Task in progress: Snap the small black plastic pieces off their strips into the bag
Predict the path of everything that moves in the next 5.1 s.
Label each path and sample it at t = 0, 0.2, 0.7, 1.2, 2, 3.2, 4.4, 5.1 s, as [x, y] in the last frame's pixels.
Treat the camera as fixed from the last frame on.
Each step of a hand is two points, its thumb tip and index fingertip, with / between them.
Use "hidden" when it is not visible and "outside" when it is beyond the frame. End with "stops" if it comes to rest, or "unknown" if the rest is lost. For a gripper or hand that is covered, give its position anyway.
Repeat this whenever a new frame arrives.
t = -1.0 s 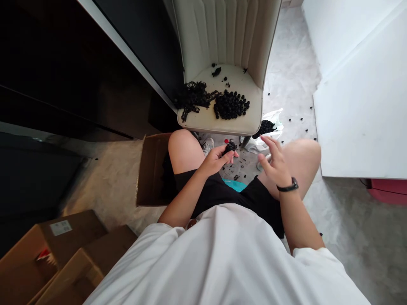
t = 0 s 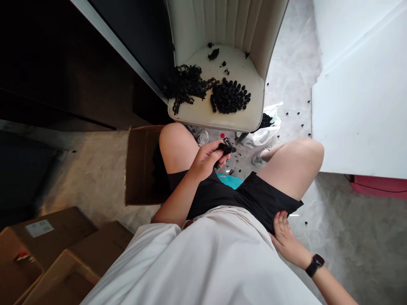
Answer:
black plastic strip with small pieces: [226, 147] [225, 149] [228, 156] [228, 169] [230, 167] [233, 165] [239, 176] [235, 164]
left hand: [225, 149]/[227, 155] [224, 152]/[225, 155] [228, 157]/[227, 162] [239, 173]/[217, 175] [243, 171]/[231, 176] [236, 161]/[225, 169] [232, 180]/[222, 187] [237, 175]/[230, 179]
right hand: [270, 232]/[275, 215] [269, 232]/[275, 215] [276, 241]/[272, 218] [251, 186]/[254, 193] [236, 162]/[235, 175] [238, 161]/[239, 170] [248, 168]/[248, 180] [236, 163]/[237, 168]

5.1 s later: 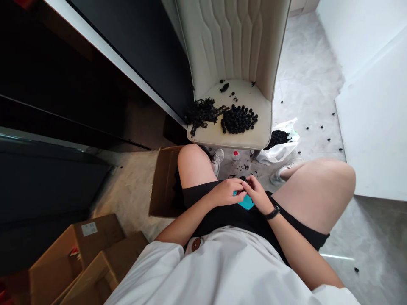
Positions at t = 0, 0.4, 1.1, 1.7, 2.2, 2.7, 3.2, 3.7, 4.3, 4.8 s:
black plastic strip with small pieces: [242, 181] [248, 177] [247, 184] [265, 170] [245, 192] [242, 187] [239, 182] [240, 186] [210, 194] [204, 187]
left hand: [244, 193]/[237, 197] [244, 197]/[238, 200] [245, 192]/[244, 189] [248, 213]/[240, 217] [218, 126]/[219, 124] [217, 116]/[218, 111] [239, 158]/[244, 160] [247, 184]/[242, 191] [207, 192]/[214, 198] [199, 185]/[204, 194]
right hand: [242, 181]/[245, 186] [244, 178]/[247, 183] [247, 177]/[246, 183] [267, 169]/[268, 176] [250, 184]/[255, 190] [239, 182]/[247, 192] [239, 182]/[242, 190] [250, 181]/[247, 177] [292, 248]/[296, 232] [288, 249]/[289, 231]

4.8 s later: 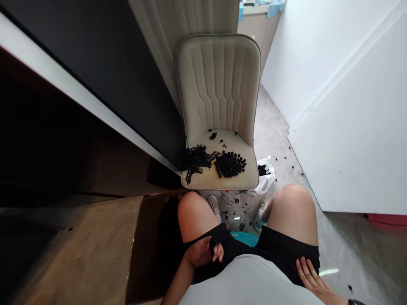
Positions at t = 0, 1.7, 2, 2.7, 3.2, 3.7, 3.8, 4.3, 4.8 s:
black plastic strip with small pieces: [212, 244] hidden [136, 220] [222, 197] [216, 198] [226, 201] [228, 203] stops

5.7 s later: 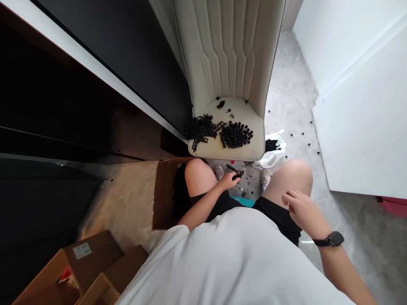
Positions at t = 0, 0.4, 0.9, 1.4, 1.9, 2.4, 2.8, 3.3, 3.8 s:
black plastic strip with small pieces: [236, 173] [234, 180] [234, 173] [238, 177] [240, 179] [238, 183] [241, 184] [239, 186] [234, 183]
left hand: [239, 179]/[240, 178] [232, 183]/[234, 183] [237, 174]/[237, 173] [243, 177]/[239, 175] [242, 181]/[241, 178] [249, 187]/[243, 185] [247, 186]/[241, 191] [243, 188]/[242, 189] [241, 187]/[238, 184]
right hand: [292, 204]/[284, 208] [263, 208]/[264, 216] [253, 196]/[249, 194] [250, 179]/[245, 185] [251, 177]/[249, 183] [245, 179]/[252, 188] [244, 183]/[249, 192] [245, 182]/[250, 191] [248, 191]/[253, 199]

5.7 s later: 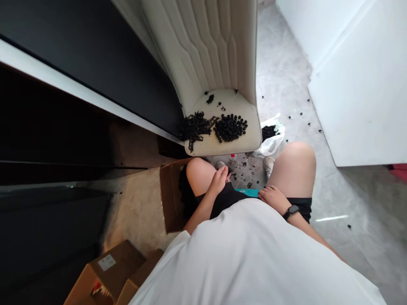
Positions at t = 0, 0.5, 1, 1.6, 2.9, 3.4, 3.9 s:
black plastic strip with small pieces: [228, 175] [215, 178] [201, 187] [203, 186] [204, 189] [216, 184] [211, 182]
left hand: [228, 167]/[227, 176] [216, 179]/[218, 175] [200, 186]/[201, 190] [199, 184]/[201, 191] [198, 187]/[202, 195] [216, 183]/[216, 186] [210, 181]/[210, 187]
right hand: [258, 195]/[261, 199] [283, 205]/[283, 189] [281, 206]/[282, 188] [281, 208]/[285, 190] [281, 199]/[285, 186] [281, 200]/[284, 188] [279, 203]/[285, 189]

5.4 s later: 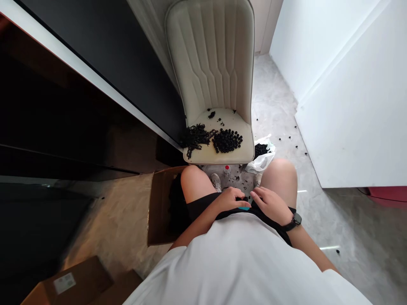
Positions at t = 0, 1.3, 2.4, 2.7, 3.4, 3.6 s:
black plastic strip with small pieces: [244, 199] [239, 204] [235, 199] [236, 200] [236, 209] [236, 208]
left hand: [254, 207]/[237, 205] [250, 210]/[245, 211] [240, 200]/[233, 209] [243, 201]/[236, 209] [241, 213]/[233, 217] [238, 209]/[235, 217]
right hand: [250, 191]/[255, 201] [242, 202]/[249, 210] [237, 197]/[240, 203] [240, 200]/[241, 198] [241, 211]/[242, 209] [239, 208]/[239, 209]

